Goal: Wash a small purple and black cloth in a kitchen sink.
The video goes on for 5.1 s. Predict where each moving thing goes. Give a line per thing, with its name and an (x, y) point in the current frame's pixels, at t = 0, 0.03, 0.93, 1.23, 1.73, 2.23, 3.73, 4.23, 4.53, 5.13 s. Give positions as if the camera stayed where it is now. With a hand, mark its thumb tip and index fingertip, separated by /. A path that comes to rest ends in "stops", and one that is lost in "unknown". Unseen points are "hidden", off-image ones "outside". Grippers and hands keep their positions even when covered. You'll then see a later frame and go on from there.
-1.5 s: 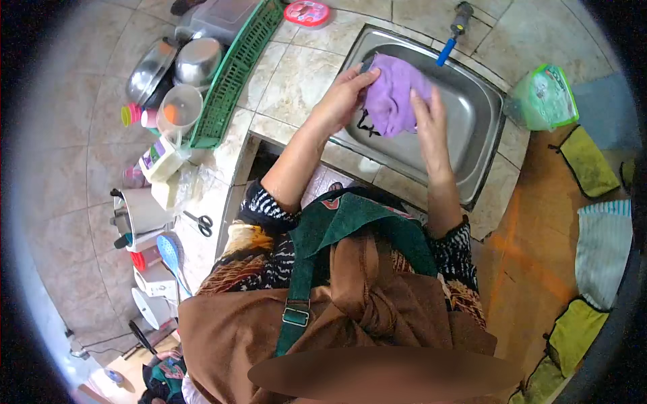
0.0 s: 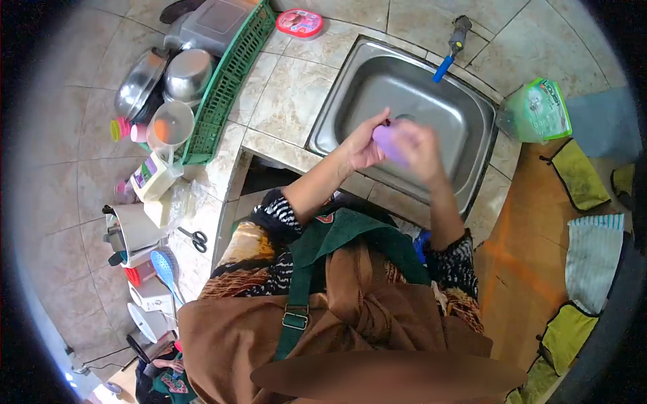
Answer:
purple and black cloth: (390, 142) (399, 140) (389, 126) (431, 118) (395, 133) (386, 127) (436, 143) (406, 143) (419, 147) (469, 181)
left hand: (386, 116)/(401, 126) (392, 117)/(407, 128) (411, 146)/(403, 150) (427, 126)/(436, 144) (412, 148)/(400, 153) (401, 137)/(391, 146) (418, 122)/(428, 118) (393, 121)/(404, 104) (401, 127)/(410, 112) (373, 89)/(366, 109)
right hand: (385, 140)/(386, 142) (402, 124)/(400, 130) (387, 108)/(383, 96) (454, 105)/(438, 68) (385, 95)/(393, 112) (378, 100)/(379, 108) (479, 159)/(487, 150) (440, 155)/(445, 146) (472, 141)/(474, 140) (494, 140)/(497, 139)

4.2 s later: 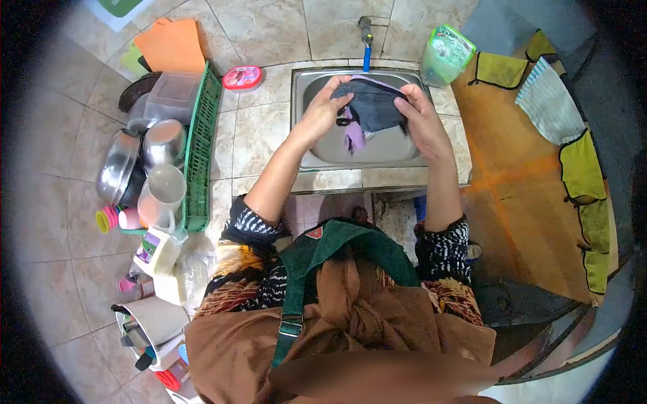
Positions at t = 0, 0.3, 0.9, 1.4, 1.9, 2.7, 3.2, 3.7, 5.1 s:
purple and black cloth: (370, 107) (380, 107) (428, 124) (402, 83) (390, 90) (368, 83) (357, 95) (382, 100) (349, 77)
left hand: (354, 95)/(355, 84) (360, 102)/(361, 91) (328, 89)/(329, 106) (375, 82)/(371, 58) (406, 52)/(404, 66) (382, 47)/(385, 54) (367, 71)/(367, 70) (376, 71)/(377, 84) (325, 56)/(350, 57)
right hand: (396, 100)/(396, 94) (410, 79)/(411, 79) (426, 84)/(428, 84) (421, 60)/(417, 60) (409, 80)/(407, 65) (399, 82)/(389, 70) (408, 54)/(403, 44) (401, 59)/(401, 37) (371, 111)/(368, 110)

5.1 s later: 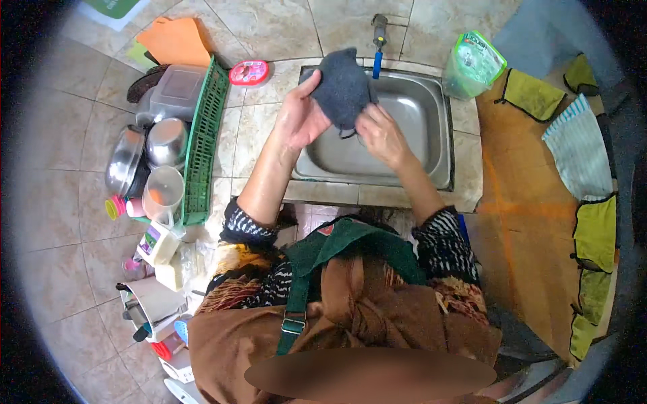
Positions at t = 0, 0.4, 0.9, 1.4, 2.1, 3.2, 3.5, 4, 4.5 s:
purple and black cloth: (343, 91) (348, 99) (334, 108) (338, 118) (436, 194) (518, 230) (523, 233) (512, 261) (535, 298)
left hand: (312, 70)/(343, 69) (313, 76)/(343, 75) (309, 83)/(338, 80) (315, 86)/(340, 96) (395, 183)/(390, 172) (549, 189)/(547, 187) (556, 195)/(554, 194) (530, 231)/(535, 232) (569, 272)/(563, 273)
right hand: (369, 128)/(365, 127) (366, 139)/(364, 138) (380, 146)/(381, 147) (390, 122)/(389, 120) (492, 206)/(504, 188) (537, 260)/(537, 253) (547, 270)/(552, 264) (516, 285)/(517, 278) (537, 329)/(537, 314)

